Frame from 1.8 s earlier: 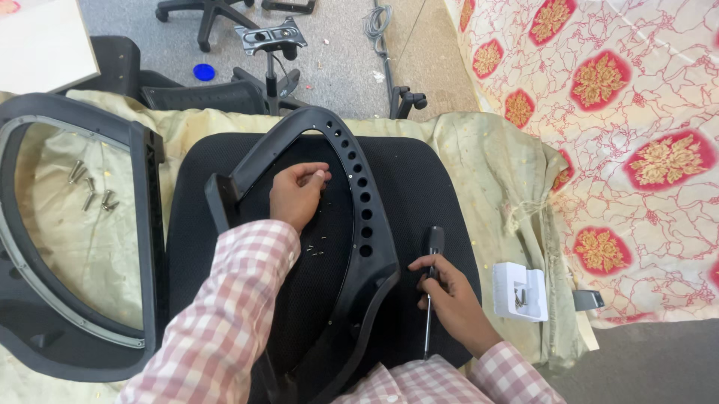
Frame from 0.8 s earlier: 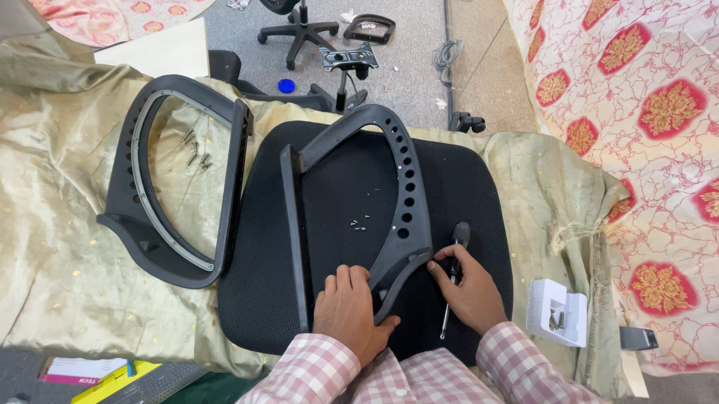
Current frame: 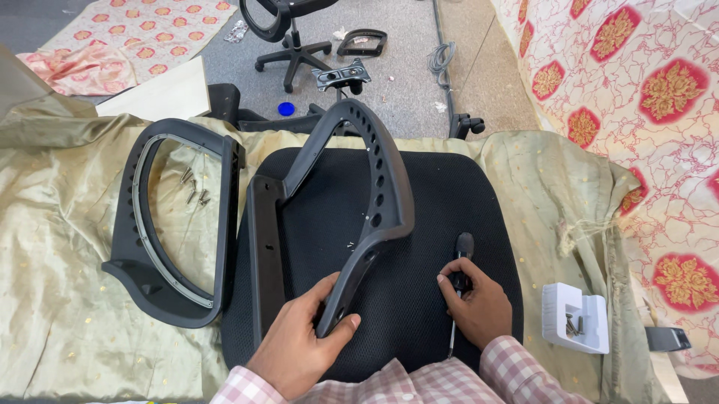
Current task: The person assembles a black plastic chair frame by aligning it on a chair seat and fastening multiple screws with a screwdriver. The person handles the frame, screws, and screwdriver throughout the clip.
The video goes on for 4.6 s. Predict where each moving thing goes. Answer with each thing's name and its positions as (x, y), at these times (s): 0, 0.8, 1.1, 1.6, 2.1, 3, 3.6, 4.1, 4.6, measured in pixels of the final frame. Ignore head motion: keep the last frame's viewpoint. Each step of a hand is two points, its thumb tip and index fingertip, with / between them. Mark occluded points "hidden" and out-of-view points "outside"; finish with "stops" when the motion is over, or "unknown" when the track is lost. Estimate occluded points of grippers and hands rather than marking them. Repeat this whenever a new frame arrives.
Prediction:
black plastic armrest frame: (388, 202) (170, 173) (151, 209) (162, 205) (129, 194) (118, 198) stops
black plastic armrest frame: (128, 230) (128, 230) (128, 230) (128, 230) (128, 230) (128, 230) (119, 253) (114, 251) (111, 263)
curved grey trim strip: (140, 222) (140, 222) (140, 222) (140, 222) (140, 222) (140, 222) (133, 237) (130, 237) (126, 242)
left hand: (351, 322)/(344, 287) (117, 299)/(104, 248) (98, 330)/(87, 288) (47, 313)/(74, 271) (68, 294)/(40, 285) (186, 275)/(123, 282) (181, 282)/(128, 306) (180, 281)/(113, 302) (158, 292)/(123, 316)

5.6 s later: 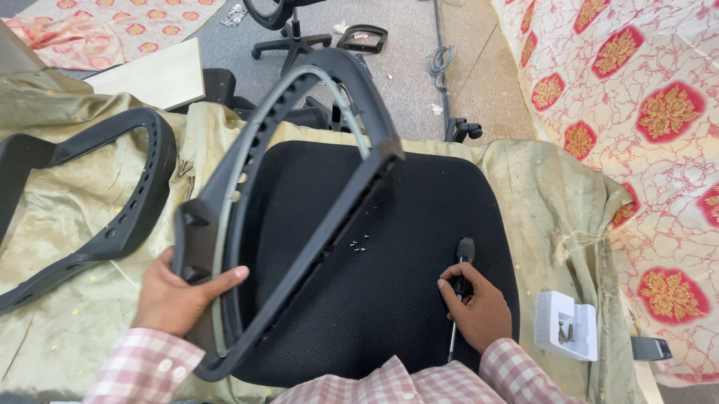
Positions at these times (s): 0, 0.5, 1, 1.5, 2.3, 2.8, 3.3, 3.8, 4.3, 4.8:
black plastic armrest frame: (219, 191) (322, 197) (340, 204) (364, 209) (351, 187) (336, 168) (413, 159) (465, 229) (445, 225) (426, 246)
curved grey trim strip: (240, 157) (339, 193) (358, 202) (344, 176) (370, 133) (380, 26) (214, 64) (314, 109) (307, 123) (333, 173)
black-handled screwdriver: (461, 288) (474, 293) (470, 260) (475, 270) (437, 241) (427, 210) (430, 240) (473, 298) (452, 299) (456, 287)
left hand: (240, 274)/(212, 259) (311, 269)/(282, 249) (323, 265)/(306, 254) (311, 272)/(299, 241) (374, 289)/(327, 286) (317, 219)/(300, 186) (250, 161)/(248, 168) (332, 208)/(340, 237) (312, 214)/(322, 259) (276, 248)/(282, 276)
right hand: (440, 284)/(443, 282) (458, 297)/(457, 289) (511, 231)/(470, 242) (498, 252)/(473, 247) (495, 181)/(446, 178) (460, 178)/(409, 183) (453, 211)/(412, 227) (473, 242)/(451, 259) (447, 245)/(430, 251) (426, 276)/(426, 277)

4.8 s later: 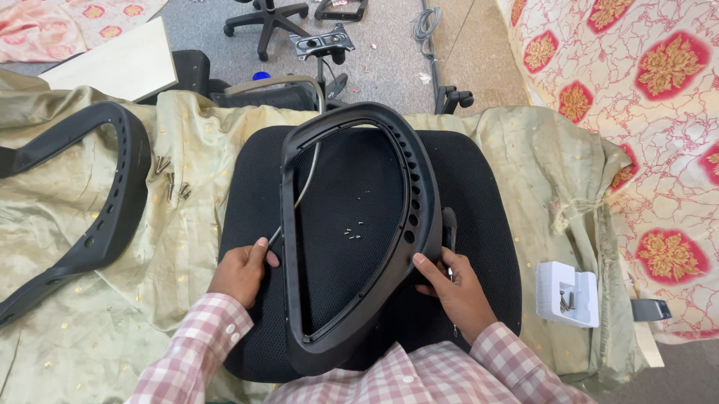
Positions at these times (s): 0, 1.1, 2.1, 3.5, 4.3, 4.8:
black plastic armrest frame: (418, 224) (423, 212) (427, 204) (427, 198) (422, 181) (426, 192)
curved grey trim strip: (316, 155) (337, 145) (411, 193) (414, 180) (401, 148) (413, 170)
black-handled screwdriver: (451, 264) (479, 224) (434, 232) (430, 229) (380, 133) (357, 157)
left hand: (263, 238)/(273, 265) (298, 221)/(285, 222) (397, 270)/(386, 250) (316, 149)/(313, 150) (315, 151)/(306, 152) (312, 149)/(303, 152)
right hand: (419, 256)/(420, 255) (454, 224)/(449, 203) (409, 261)/(407, 236) (426, 249)/(418, 221) (389, 161)/(384, 149) (362, 168)/(362, 178)

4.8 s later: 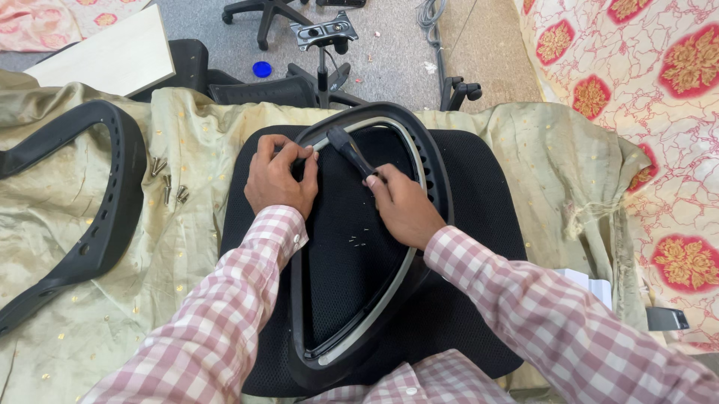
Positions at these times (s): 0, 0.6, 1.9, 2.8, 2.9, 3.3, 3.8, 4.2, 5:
black plastic armrest frame: (436, 202) (434, 217) (439, 212) stops
curved grey trim strip: (422, 180) (423, 205) (424, 196) stops
black-handled screwdriver: (363, 165) (436, 193) (423, 228) stops
left hand: (315, 157)/(305, 159) (313, 174)/(326, 137) (398, 264)/(399, 259) (392, 299)/(398, 264) (378, 319)/(386, 276) (320, 363)/(350, 312) (317, 365)/(350, 323) (317, 360)/(330, 333) (313, 367)/(327, 336)
right hand: (369, 178)/(368, 186) (412, 233)/(443, 211) (407, 259)/(416, 223) (403, 262)/(419, 219) (404, 261)/(421, 218) (404, 262)/(418, 219) (407, 261)/(422, 219) (408, 255)/(425, 214) (406, 262)/(420, 220)

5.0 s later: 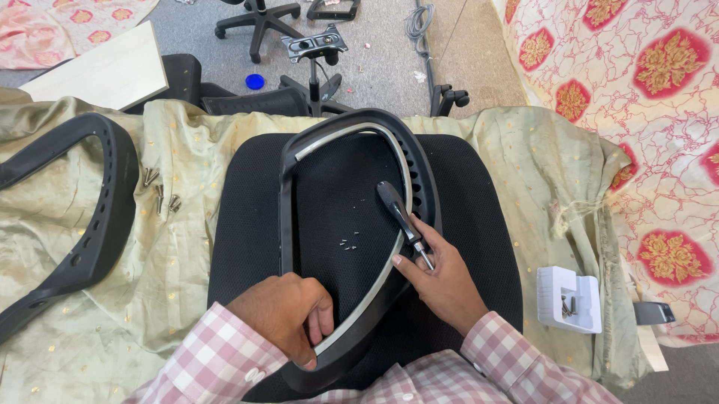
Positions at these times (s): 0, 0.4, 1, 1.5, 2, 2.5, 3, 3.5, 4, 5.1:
curved grey trim strip: (409, 199) (408, 194) (406, 193) (407, 195) (405, 193) (401, 193) (405, 181) (404, 188) (404, 191) (408, 200)
black-handled screwdriver: (407, 227) (406, 227) (405, 223) (407, 224) (404, 226) (396, 230) (414, 222) (415, 232) (410, 238) (416, 276)
left hand: (305, 368)/(319, 337) (310, 367)/(323, 336) (375, 294)/(377, 282) (381, 281)/(382, 270) (383, 274)/(383, 266) (389, 261)/(391, 251) (397, 247)/(390, 250) (395, 246)/(392, 247) (395, 247)/(391, 249) (378, 286)/(375, 292)
right hand: (396, 261)/(408, 220) (395, 264)/(412, 217) (394, 259)/(406, 213) (393, 265)/(405, 226) (393, 257)/(401, 225) (397, 254)/(398, 225) (421, 244)/(420, 230) (427, 256)/(428, 248) (420, 258)/(426, 242) (453, 311)/(451, 339)

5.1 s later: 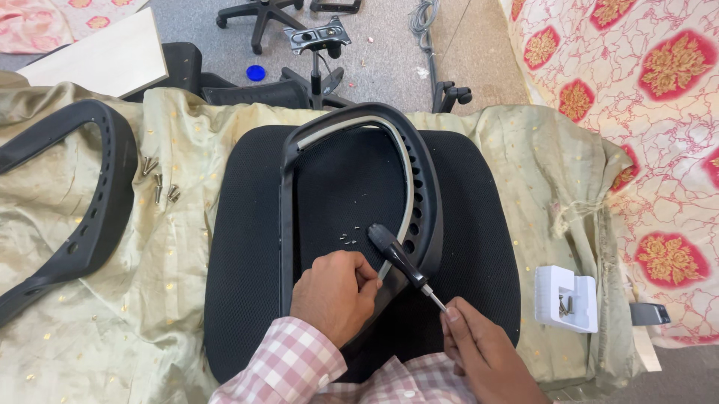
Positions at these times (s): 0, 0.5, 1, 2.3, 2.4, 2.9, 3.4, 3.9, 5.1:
black plastic armrest frame: (425, 213) (425, 216) (425, 205) (423, 223) (424, 223) (422, 222) (412, 218) (410, 207) (414, 203)
curved grey trim strip: (409, 199) (410, 201) (408, 180) (405, 201) (408, 207) (406, 207) (397, 205) (400, 207) (399, 215)
black-handled screwdriver: (413, 275) (413, 278) (432, 228) (437, 181) (434, 179) (439, 161) (417, 164) (421, 165) (392, 183)
left hand: (375, 284)/(372, 289) (348, 305)/(374, 289) (386, 276)/(370, 281) (411, 188)/(403, 196) (409, 182)/(401, 191) (408, 179)/(403, 174) (397, 182)/(394, 179) (397, 171)/(390, 178) (363, 119)/(362, 126)
right hand: (448, 312)/(445, 339) (448, 314)/(444, 344) (459, 266)/(445, 290) (451, 209)/(447, 230) (458, 200)/(452, 225) (456, 192)/(448, 215) (438, 183)/(430, 204) (435, 207)/(423, 221) (410, 216)/(403, 239)

